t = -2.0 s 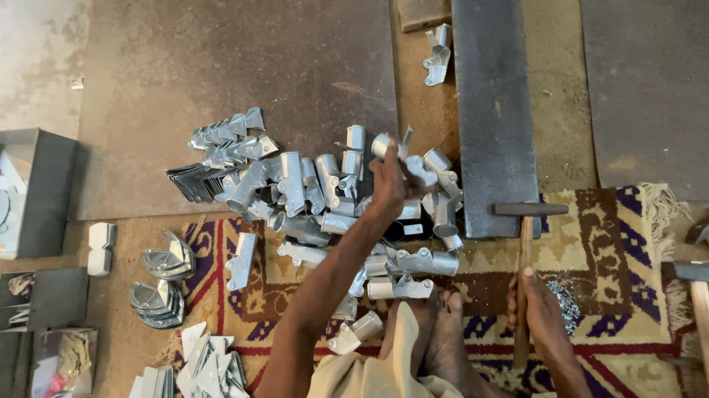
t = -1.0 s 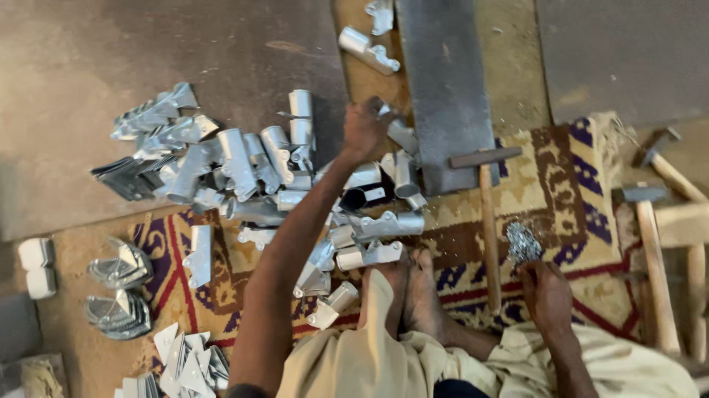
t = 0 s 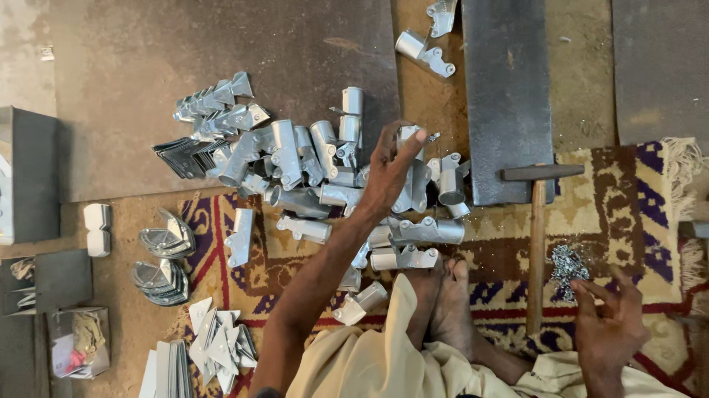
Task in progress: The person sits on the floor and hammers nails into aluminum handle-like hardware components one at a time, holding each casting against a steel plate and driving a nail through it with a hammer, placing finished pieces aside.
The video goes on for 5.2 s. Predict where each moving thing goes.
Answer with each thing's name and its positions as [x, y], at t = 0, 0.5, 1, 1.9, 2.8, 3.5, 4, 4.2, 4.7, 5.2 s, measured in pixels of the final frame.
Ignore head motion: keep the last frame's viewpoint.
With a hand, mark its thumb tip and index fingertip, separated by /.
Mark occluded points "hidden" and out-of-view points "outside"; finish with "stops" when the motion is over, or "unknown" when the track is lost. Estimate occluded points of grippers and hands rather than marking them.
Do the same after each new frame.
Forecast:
wooden-handled hammer: [537, 230] [537, 230] [537, 228] [550, 259] [581, 244] [526, 233] stops
silver tubular metal bracket: [411, 166] [430, 170] [460, 178] [481, 184] [479, 178] [421, 164] [444, 173] [444, 175] [446, 167] [446, 161]
left hand: [418, 138]/[412, 127] [434, 144]/[423, 129] [459, 162]/[451, 170] [485, 166]/[463, 188] [485, 158]/[460, 178] [403, 138]/[409, 142] [432, 157]/[439, 154] [434, 162]/[439, 156] [439, 161]/[440, 157] [442, 157]/[438, 158]
right hand: [580, 284]/[613, 266] [494, 202]/[544, 165] [524, 254]/[545, 249] [550, 280]/[543, 290] [557, 286]/[549, 299] [550, 270]/[541, 275] [557, 282]/[560, 273] [549, 268]/[554, 263] [563, 261]/[599, 251] [500, 229]/[566, 206]

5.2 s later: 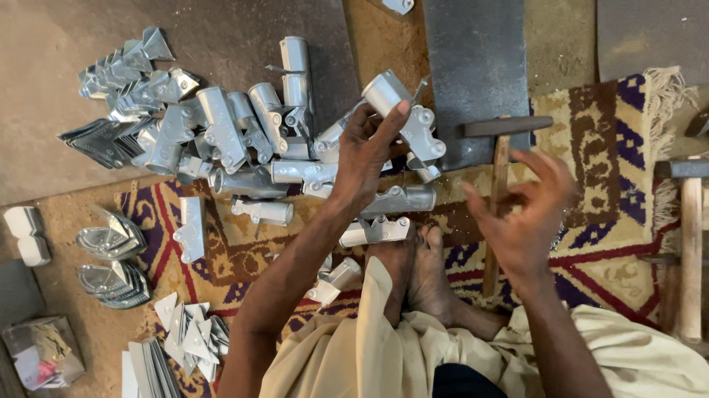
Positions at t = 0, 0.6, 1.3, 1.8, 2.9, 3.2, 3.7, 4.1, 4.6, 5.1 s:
wooden-handled hammer: [500, 182] [516, 210] [541, 199] [505, 187] [509, 186] [509, 186] [509, 186] [552, 194] [558, 210] [548, 211]
silver tubular metal bracket: [405, 115] [437, 118] [441, 118] [441, 115] [407, 139] [401, 126] [415, 132] [439, 139] stops
left hand: [400, 111]/[399, 111] [436, 114]/[425, 115] [446, 109]/[431, 113] [447, 106]/[433, 109] [396, 130]/[406, 116] [389, 122]/[389, 125] [405, 131]/[402, 129] [425, 135]/[422, 135] [438, 143]/[425, 143] [440, 140]/[426, 143]
right hand: [471, 187]/[540, 155] [517, 230]/[508, 254] [523, 229]/[536, 233] [518, 230]/[517, 238] [530, 253]/[534, 248] [529, 224]/[535, 213] [496, 200]/[538, 183] [537, 230]/[528, 251] [550, 259]/[528, 269] [540, 244]/[532, 250]

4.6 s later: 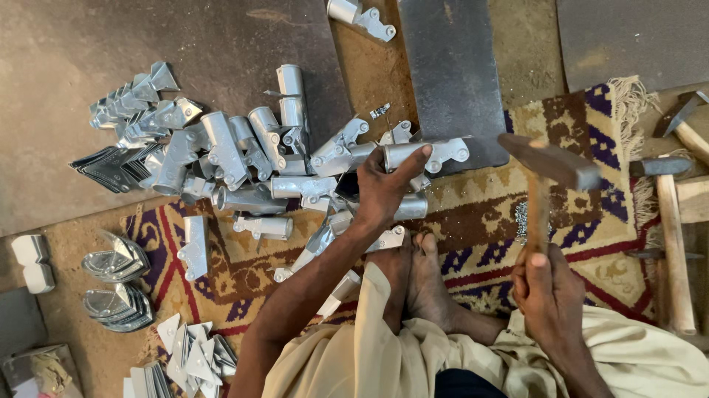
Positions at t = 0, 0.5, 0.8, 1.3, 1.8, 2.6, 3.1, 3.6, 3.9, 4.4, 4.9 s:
wooden-handled hammer: [538, 208] [529, 209] [517, 196] [513, 194] [491, 182] [495, 186] [495, 186] [495, 186] [495, 186] [490, 186] [521, 208]
silver tubular metal bracket: [429, 155] [429, 154] [430, 152] [425, 144] [421, 141] [390, 135] [393, 140] [400, 130] [407, 124] [415, 126] [446, 137]
left hand: [423, 153]/[413, 155] [426, 149]/[414, 155] [424, 146]/[414, 150] [420, 141]/[410, 142] [416, 137]/[409, 141] [383, 138]/[374, 129] [386, 143]/[378, 134] [380, 133]/[376, 128] [378, 130]/[380, 129] [387, 135]/[389, 134] [420, 140]/[418, 144]
right hand: [536, 255]/[518, 268] [525, 242]/[522, 250] [522, 236]/[518, 253] [500, 239]/[511, 241] [512, 229]/[512, 239] [559, 271]/[568, 267] [527, 265]/[538, 262] [543, 249]/[553, 240] [476, 174]/[504, 142] [480, 219]/[500, 209] [512, 242]/[505, 258]

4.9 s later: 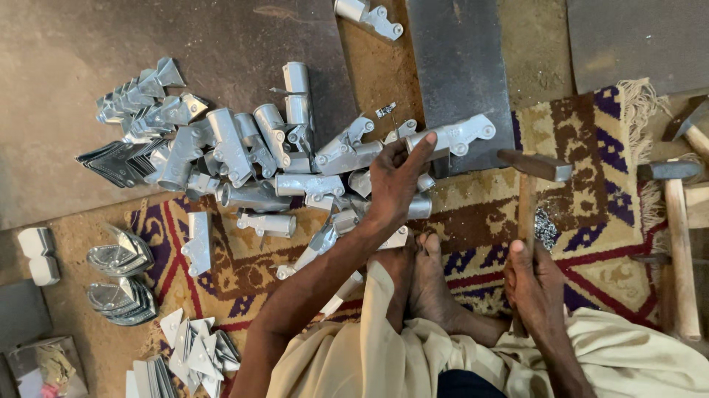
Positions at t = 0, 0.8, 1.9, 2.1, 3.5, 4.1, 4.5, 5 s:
wooden-handled hammer: [527, 210] [524, 214] [524, 192] [517, 194] [491, 188] [491, 188] [491, 188] [541, 193]
silver tubular metal bracket: [452, 137] [452, 141] [445, 145] [445, 142] outside stops
silver tubular metal bracket: [296, 78] [296, 78] [296, 78] [296, 78] [283, 82] [366, 115] [401, 147] [422, 146]
left hand: [426, 139]/[424, 144] [432, 145]/[421, 160] [438, 142]/[423, 154] [437, 139]/[427, 150] [310, 73]/[291, 50] [334, 99]/[350, 112] [386, 147]/[386, 145] [406, 145]/[407, 145]
right hand: [517, 243]/[510, 259] [518, 248]/[509, 259] [503, 231]/[516, 238] [518, 239]/[512, 249] [532, 215]/[538, 214] [532, 206]/[559, 182] [463, 187]/[518, 153] [526, 228]/[517, 244]

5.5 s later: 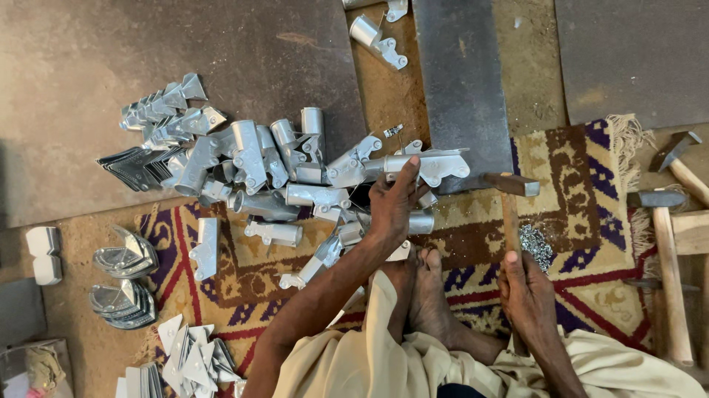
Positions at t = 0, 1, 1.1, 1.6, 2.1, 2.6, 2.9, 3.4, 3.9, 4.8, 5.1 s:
wooden-handled hammer: [511, 227] [515, 227] [498, 210] [503, 210] [638, 254] [494, 209] [499, 219] [499, 219] [499, 219] [536, 230] [513, 237]
silver tubular metal bracket: [428, 166] [429, 169] [428, 168] [431, 169] [430, 168] [418, 157] [401, 157] [407, 155] [405, 156] [451, 165] [457, 168]
left hand: [412, 163]/[416, 163] [420, 168]/[415, 169] [422, 166]/[416, 168] [423, 168]/[417, 169] [421, 167]/[416, 168] [404, 160]/[402, 156] [391, 157]/[393, 154] [398, 154]/[391, 148] [396, 156]/[389, 152] [426, 167]/[425, 171] [435, 173]/[431, 175]
right hand: [512, 256]/[501, 273] [511, 249]/[508, 259] [509, 243]/[505, 257] [508, 244]/[514, 248] [565, 277]/[544, 278] [500, 233]/[485, 258] [531, 243]/[541, 238] [548, 252]/[571, 238] [468, 194]/[474, 187] [528, 255]/[520, 274] [513, 258]/[504, 274]

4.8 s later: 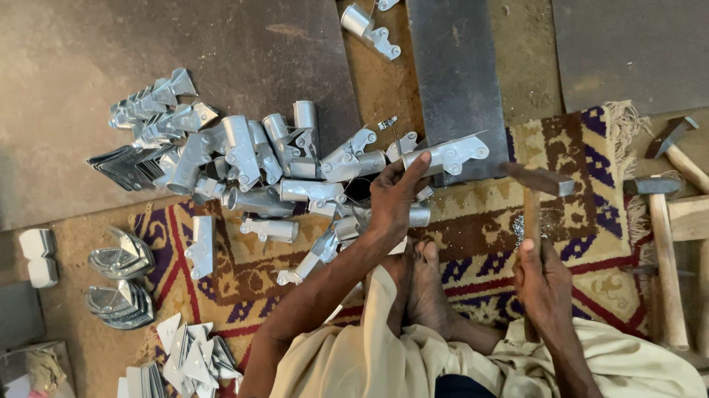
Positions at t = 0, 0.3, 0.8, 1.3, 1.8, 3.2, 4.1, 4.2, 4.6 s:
wooden-handled hammer: [533, 219] [510, 227] [501, 223] [500, 211] [617, 256] [508, 184] [508, 184] [508, 184] [507, 202]
silver tubular metal bracket: [446, 156] [453, 159] [453, 161] [453, 160] [453, 159] [380, 184] [402, 165] [404, 163] [429, 165]
left hand: [421, 159]/[421, 162] [431, 164]/[426, 166] [437, 166]/[427, 175] [437, 165]/[426, 175] [437, 163]/[428, 174] [376, 148]/[382, 143] [402, 143]/[398, 149] [404, 143]/[399, 150] [435, 144]/[422, 155]
right hand: [525, 244]/[517, 263] [510, 248]/[501, 264] [504, 249]/[503, 255] [501, 239]/[509, 244] [545, 262]/[537, 265] [503, 211]/[503, 202] [451, 179]/[483, 141] [446, 196]/[495, 152] [500, 235]/[503, 248]

